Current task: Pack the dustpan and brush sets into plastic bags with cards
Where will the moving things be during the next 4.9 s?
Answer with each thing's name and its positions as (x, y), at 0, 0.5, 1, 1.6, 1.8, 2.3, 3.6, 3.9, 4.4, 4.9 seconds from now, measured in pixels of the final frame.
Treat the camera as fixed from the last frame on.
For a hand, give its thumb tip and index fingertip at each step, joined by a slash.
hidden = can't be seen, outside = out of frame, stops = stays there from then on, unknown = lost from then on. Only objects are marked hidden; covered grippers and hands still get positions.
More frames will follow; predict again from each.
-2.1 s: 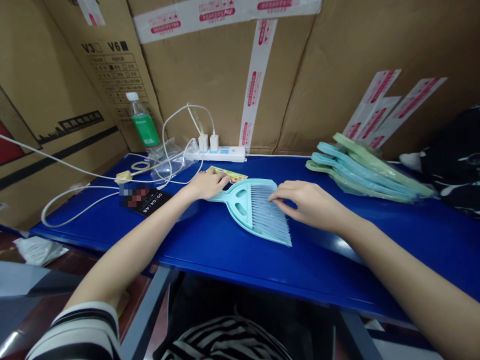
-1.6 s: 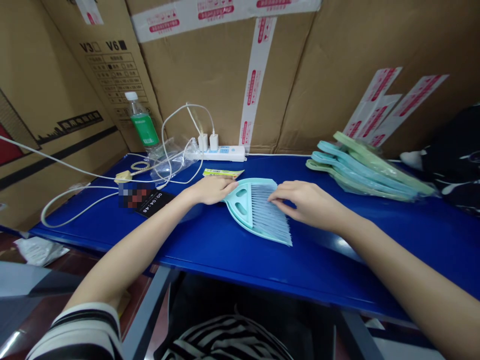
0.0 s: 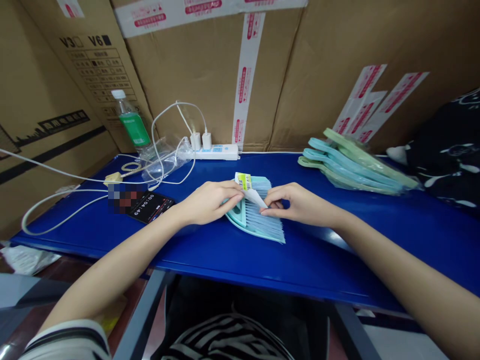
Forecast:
light blue dustpan and brush set: (250, 208) (250, 208) (250, 208) (250, 208) (250, 208) (250, 208) (250, 206) (251, 206) (255, 208) (266, 209)
yellow printed label card: (249, 190) (252, 197) (260, 205) (265, 206) (265, 206) (265, 206) (266, 210) (266, 209) (272, 211) (284, 212)
left hand: (242, 198)/(244, 205) (246, 216)/(252, 219) (253, 228)/(261, 228) (254, 230)/(262, 225) (254, 230)/(262, 225) (254, 230)/(263, 226) (212, 189)/(208, 196) (212, 189)/(208, 196) (214, 190)/(211, 198) (220, 195)/(220, 200)
right hand: (257, 214)/(268, 219) (273, 208)/(276, 216) (278, 208)/(279, 217) (280, 212)/(288, 217) (280, 212)/(288, 217) (266, 211)/(258, 193) (263, 231)/(247, 190) (265, 232)/(248, 189) (266, 219)/(253, 184) (275, 181)/(265, 179)

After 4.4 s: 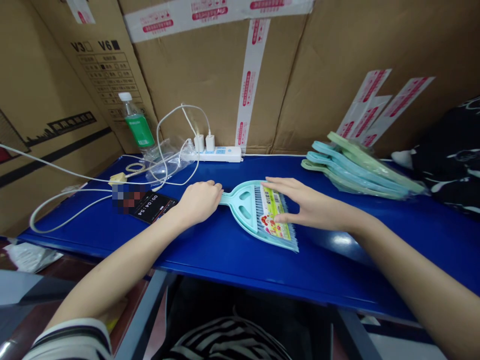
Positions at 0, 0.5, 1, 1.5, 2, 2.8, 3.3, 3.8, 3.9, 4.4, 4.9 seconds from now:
light blue dustpan and brush set: (259, 210) (270, 211) (277, 214) (277, 214) (280, 212) (296, 207) (310, 199) (301, 206) stops
yellow printed label card: (275, 213) (287, 214) (295, 217) (295, 218) (298, 214) (316, 211) (333, 204) (323, 209) stops
clear plastic bag: (166, 160) (166, 160) (166, 160) (166, 160) (168, 158) (205, 172) (216, 188) (224, 194) stops
left hand: (218, 192)/(214, 199) (223, 196)/(223, 201) (209, 187)/(215, 189) (178, 180)/(184, 179) (180, 183)/(184, 181) (210, 196)/(214, 204) (214, 214)/(236, 218) (219, 231)/(229, 236) (233, 232)/(226, 234) (238, 210)/(223, 217) (222, 201)/(227, 202)
right hand: (269, 221)/(257, 186) (279, 183)/(268, 181) (277, 184)/(272, 189) (278, 183)/(276, 192) (285, 179)/(282, 188) (300, 173)/(300, 184) (316, 165)/(317, 176) (307, 172)/(309, 184) (307, 172)/(309, 184) (306, 174)/(312, 185) (306, 174)/(314, 186)

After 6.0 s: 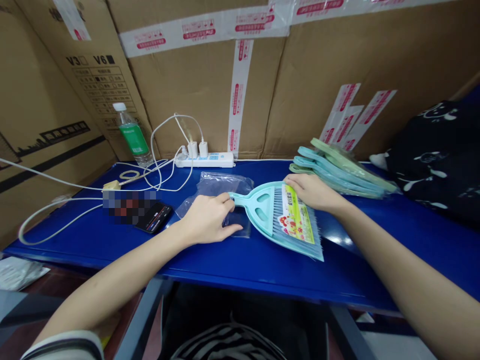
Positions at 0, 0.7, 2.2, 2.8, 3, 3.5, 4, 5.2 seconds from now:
light blue dustpan and brush set: (275, 213) (271, 214) (265, 214) (263, 210) (264, 210) (263, 213) (259, 216) (250, 213)
yellow printed label card: (295, 215) (291, 216) (284, 217) (281, 213) (282, 213) (283, 217) (281, 220) (267, 215)
clear plastic bag: (219, 201) (219, 202) (218, 203) (226, 212) (227, 212) (232, 216) stops
left hand: (237, 225)/(227, 214) (235, 209)/(227, 211) (239, 212)/(233, 215) (218, 197)/(219, 198) (198, 193)/(201, 193) (198, 200)/(208, 191) (206, 197)/(213, 192) (199, 197)/(205, 191)
right hand: (287, 181)/(285, 190) (283, 182)/(282, 193) (277, 183)/(273, 194) (280, 182)/(276, 193) (281, 182)/(277, 193) (278, 183)/(278, 192) (275, 185)/(278, 190) (270, 185)/(261, 186)

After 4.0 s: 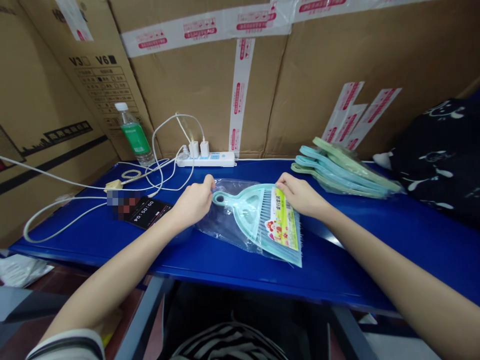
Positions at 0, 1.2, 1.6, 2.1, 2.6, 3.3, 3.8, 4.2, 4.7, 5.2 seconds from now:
light blue dustpan and brush set: (260, 215) (251, 212) (246, 211) (241, 213) (239, 213) (238, 213) (239, 212) (239, 212) (239, 213) (234, 210)
yellow printed label card: (283, 219) (268, 214) (260, 214) (257, 216) (253, 217) (251, 217) (251, 214) (250, 214) (250, 213) (243, 211)
left hand: (207, 196)/(214, 191) (200, 197)/(206, 190) (197, 194)/(200, 188) (194, 193)/(197, 185) (191, 188)/(195, 182) (192, 188)/(195, 183) (192, 189)/(195, 183) (192, 188)/(195, 183) (192, 188)/(196, 183) (187, 186)/(192, 177)
right hand: (276, 184)/(279, 189) (272, 184)/(262, 185) (271, 192)/(261, 185) (274, 207)/(260, 186) (275, 204)/(265, 193) (261, 209)/(253, 199) (261, 210)/(256, 193) (261, 212)/(259, 196) (273, 229)/(270, 201) (273, 230)/(272, 202)

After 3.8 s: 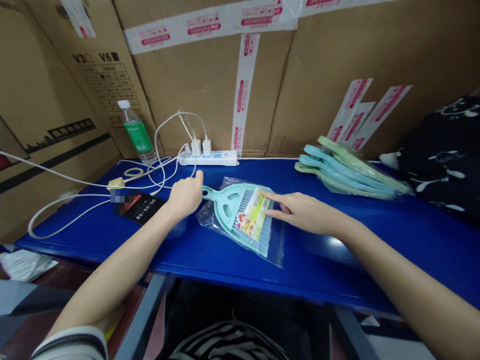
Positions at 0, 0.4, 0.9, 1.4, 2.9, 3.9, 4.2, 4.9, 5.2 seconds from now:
light blue dustpan and brush set: (241, 211) (241, 211) (241, 212) (236, 209) (237, 208) (238, 209) (240, 208) (242, 201) (244, 199)
yellow printed label card: (253, 213) (252, 213) (252, 213) (246, 210) (245, 208) (250, 205) (252, 204) stops
clear plastic bag: (245, 219) (245, 219) (245, 220) (244, 218) (245, 218) (247, 219) (248, 218) (248, 211) (249, 209)
left hand: (194, 187)/(196, 181) (194, 187)/(197, 182) (194, 186)/(198, 181) (189, 184)/(194, 175) (198, 188)/(202, 188) (241, 231)/(248, 232) (245, 261)/(254, 255) (233, 236)/(240, 250) (229, 229)/(237, 241)
right hand: (264, 209)/(258, 192) (264, 211)/(262, 195) (275, 228)/(273, 200) (275, 230)/(274, 201) (274, 193)/(271, 195) (271, 192)/(269, 196) (276, 194)/(273, 199) (277, 202)/(271, 203) (279, 204)/(278, 210)

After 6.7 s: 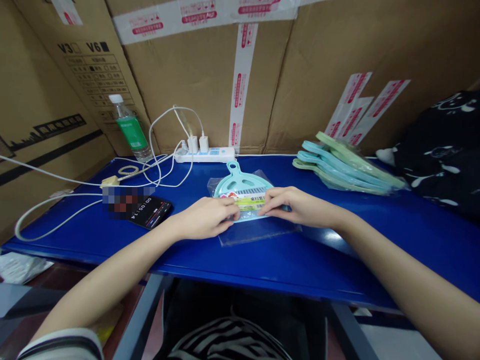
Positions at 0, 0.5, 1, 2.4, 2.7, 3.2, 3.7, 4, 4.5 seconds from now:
left hand: (230, 221)/(234, 223) (228, 222)/(235, 227) (225, 223)/(223, 231) (226, 215)/(220, 221) (225, 213)/(223, 217) (227, 211)/(223, 217) (222, 213)/(222, 222) (220, 213)/(229, 220) (218, 212)/(227, 221)
right hand: (261, 212)/(256, 222) (265, 217)/(251, 227) (269, 211)/(260, 208) (277, 218)/(293, 223) (284, 219)/(288, 216) (287, 218)/(285, 219) (279, 218)/(293, 223) (274, 218)/(289, 214) (276, 221)/(284, 221)

